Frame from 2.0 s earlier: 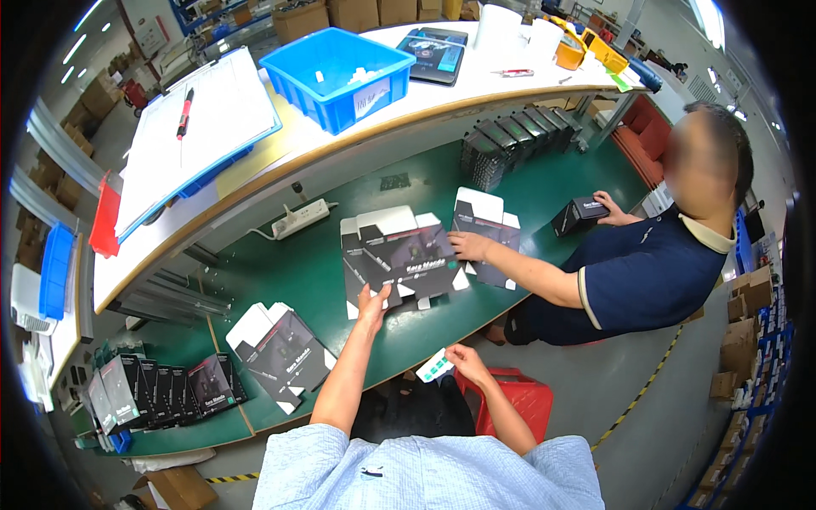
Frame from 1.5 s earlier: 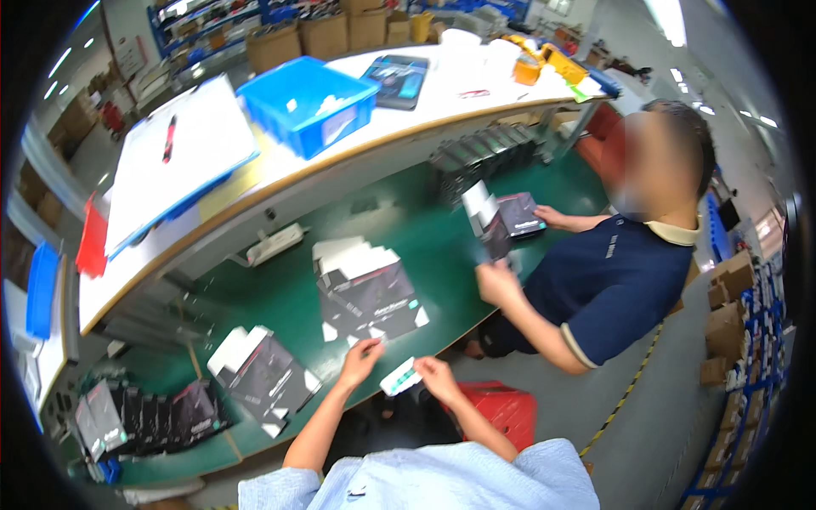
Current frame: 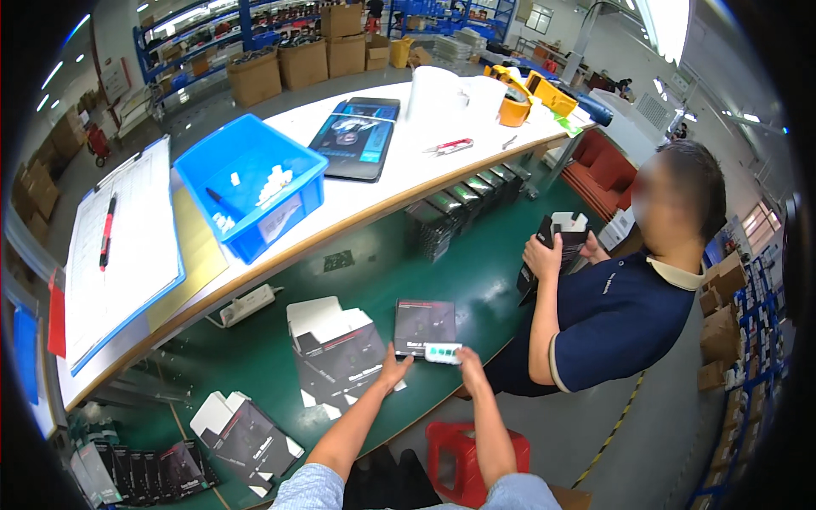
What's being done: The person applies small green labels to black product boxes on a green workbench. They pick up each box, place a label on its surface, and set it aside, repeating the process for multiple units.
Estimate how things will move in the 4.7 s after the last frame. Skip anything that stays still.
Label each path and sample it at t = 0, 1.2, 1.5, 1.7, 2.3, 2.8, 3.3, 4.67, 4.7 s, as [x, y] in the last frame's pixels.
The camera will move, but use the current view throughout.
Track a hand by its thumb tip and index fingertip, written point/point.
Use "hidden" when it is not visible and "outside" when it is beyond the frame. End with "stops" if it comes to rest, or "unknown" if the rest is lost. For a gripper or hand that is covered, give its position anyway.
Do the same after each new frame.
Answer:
white backing sheet with green labels: [442, 353] [220, 501] [214, 509] [212, 504] [234, 482] [268, 481] [276, 479] [333, 447] [334, 447]
assembled black product box: [425, 328] [167, 466] stops
left hand: [410, 356]/[391, 343] [188, 484]/[177, 474] [187, 490]/[180, 488] [186, 492]/[181, 493] [225, 487]/[221, 479] [253, 488]/[247, 477] [261, 482]/[259, 478] [287, 428]/[287, 428] [288, 427]/[288, 427]
right hand: [456, 350]/[450, 349] [216, 488]/[218, 488] [209, 497]/[212, 498] [210, 494]/[213, 494] [234, 469]/[237, 468] [271, 469]/[273, 466] [280, 469]/[281, 464] [341, 439]/[339, 440] [342, 439]/[340, 440]

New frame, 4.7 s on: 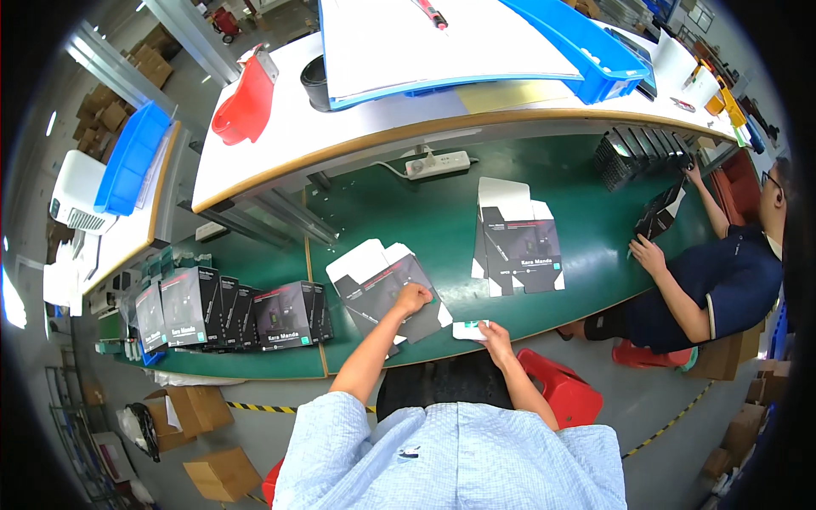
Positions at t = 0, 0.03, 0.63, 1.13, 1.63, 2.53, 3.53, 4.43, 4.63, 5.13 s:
white backing sheet with green labels: [468, 330] [469, 331] [468, 330] [468, 330] [462, 329] [472, 342] [535, 296] [535, 310] [547, 311] [543, 316]
flat unfolded black product box: [520, 244] [520, 244] [520, 244] [520, 244] [520, 244] [520, 244] [520, 244] [520, 244] [520, 244] [532, 258]
flat unfolded black product box: [388, 293] [388, 293] [388, 293] [388, 293] [388, 293] [392, 292] [513, 246] [516, 242] [478, 234] [506, 215]
left hand: [429, 299]/[428, 299] [430, 298]/[429, 298] [430, 298]/[428, 298] [428, 299]/[426, 299] [427, 301]/[414, 291] [387, 322]/[351, 317] [468, 267]/[448, 256] [466, 268]/[466, 258] [444, 270]/[448, 265] [477, 257]/[481, 258]
right hand: [481, 324]/[476, 325] [482, 324]/[476, 325] [480, 324]/[475, 325] [479, 324]/[475, 326] [474, 324]/[470, 325] [483, 333]/[478, 332] [543, 286]/[542, 284] [549, 294]/[539, 287] [556, 297]/[547, 295] [544, 305]/[543, 298]

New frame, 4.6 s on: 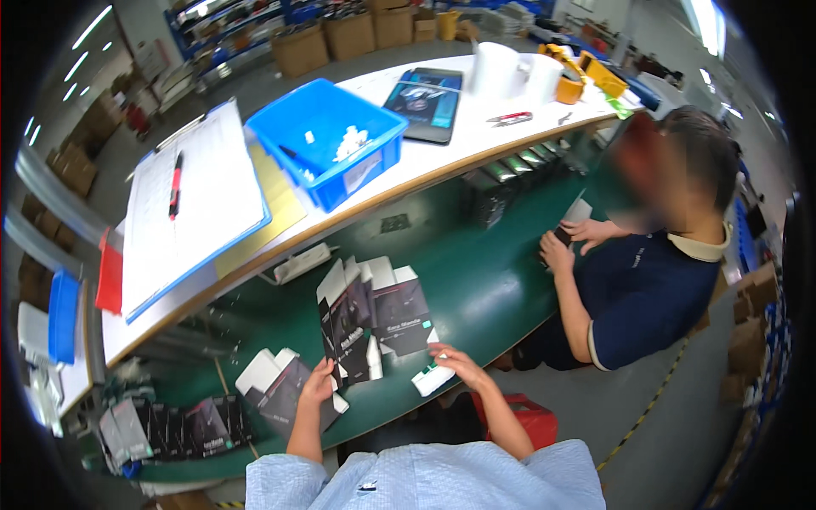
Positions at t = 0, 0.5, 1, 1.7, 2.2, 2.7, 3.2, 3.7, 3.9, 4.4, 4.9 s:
white backing sheet with green labels: [432, 377] [445, 374] [469, 376] [453, 372] [434, 381] [437, 386] [436, 385] [431, 394] [421, 398] [369, 418] [337, 436]
flat unfolded black product box: [398, 310] [407, 330] [444, 309] stops
flat unfolded black product box: [347, 324] [367, 298] [388, 299] [407, 276] stops
left hand: [330, 361]/[333, 356] [355, 343]/[362, 341] [396, 344]/[366, 346] [454, 370]/[446, 361] [437, 385]/[428, 377] [438, 388]/[430, 380] [437, 389]/[429, 380] [430, 397]/[422, 387] [420, 401]/[412, 392] [369, 421]/[362, 409] [330, 435]/[323, 421]
right hand: [437, 362]/[430, 361] [441, 365]/[442, 357] [468, 365]/[468, 360] [456, 360]/[452, 361] [445, 373]/[437, 368] [451, 375]/[443, 374] [447, 373]/[441, 375] [441, 379]/[432, 379] [431, 383]/[422, 382] [384, 404]/[379, 401] [351, 420]/[349, 419]

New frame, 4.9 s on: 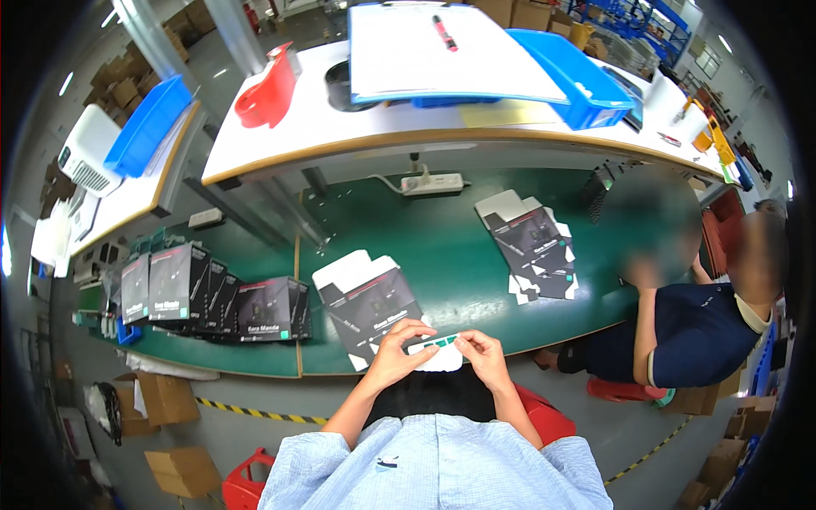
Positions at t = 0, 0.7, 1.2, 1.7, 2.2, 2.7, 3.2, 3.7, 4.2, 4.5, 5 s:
white backing sheet with green labels: [437, 353] [421, 365] [420, 367] [436, 357] [436, 358] [436, 358] [436, 359] [435, 359] [420, 353] [416, 362] [479, 329]
flat unfolded black product box: [369, 305] [369, 305] [369, 305] [369, 305] [369, 305] [369, 305] [369, 305] [369, 305] [369, 306] [373, 306] [462, 266]
left hand: [435, 349]/[433, 332] [407, 365]/[407, 360] [409, 368]/[407, 365] [408, 321]/[407, 321] [410, 313]/[409, 312] [410, 314]/[408, 313] [412, 313]/[407, 313] [409, 304]/[402, 300] [363, 346]/[332, 338] [360, 344]/[338, 339] [433, 315]/[414, 298]
right hand: [458, 341]/[454, 340] [435, 356]/[432, 356] [434, 360]/[432, 361] [450, 349]/[449, 349] [451, 351]/[450, 351] [451, 351]/[450, 351] [451, 352]/[449, 351] [449, 351]/[449, 352] [432, 343]/[431, 341] [425, 352]/[426, 350] [502, 328]/[501, 326]

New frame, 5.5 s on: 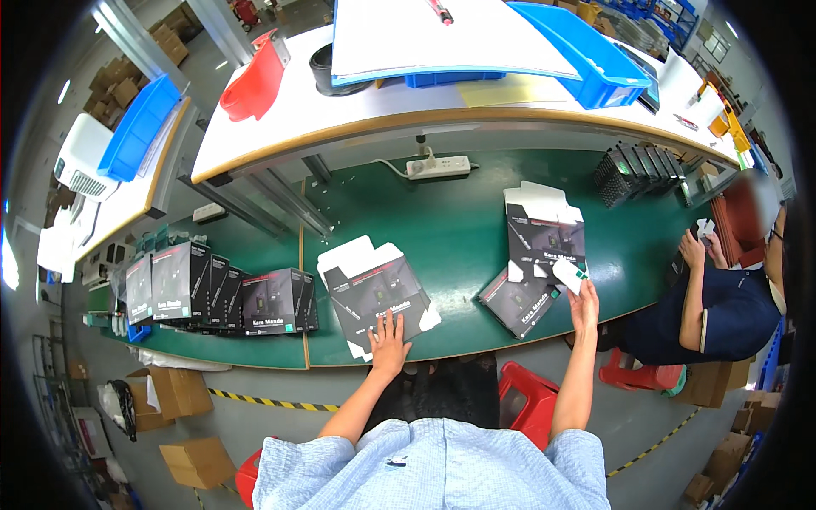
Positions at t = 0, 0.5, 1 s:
white backing sheet with green labels: [569, 274] [456, 334] [440, 345]
left hand: [410, 345]/[399, 317] [439, 333]/[441, 315] [434, 341]/[435, 331]
right hand: [584, 281]/[583, 277] [476, 327]/[473, 325] [455, 336]/[454, 334]

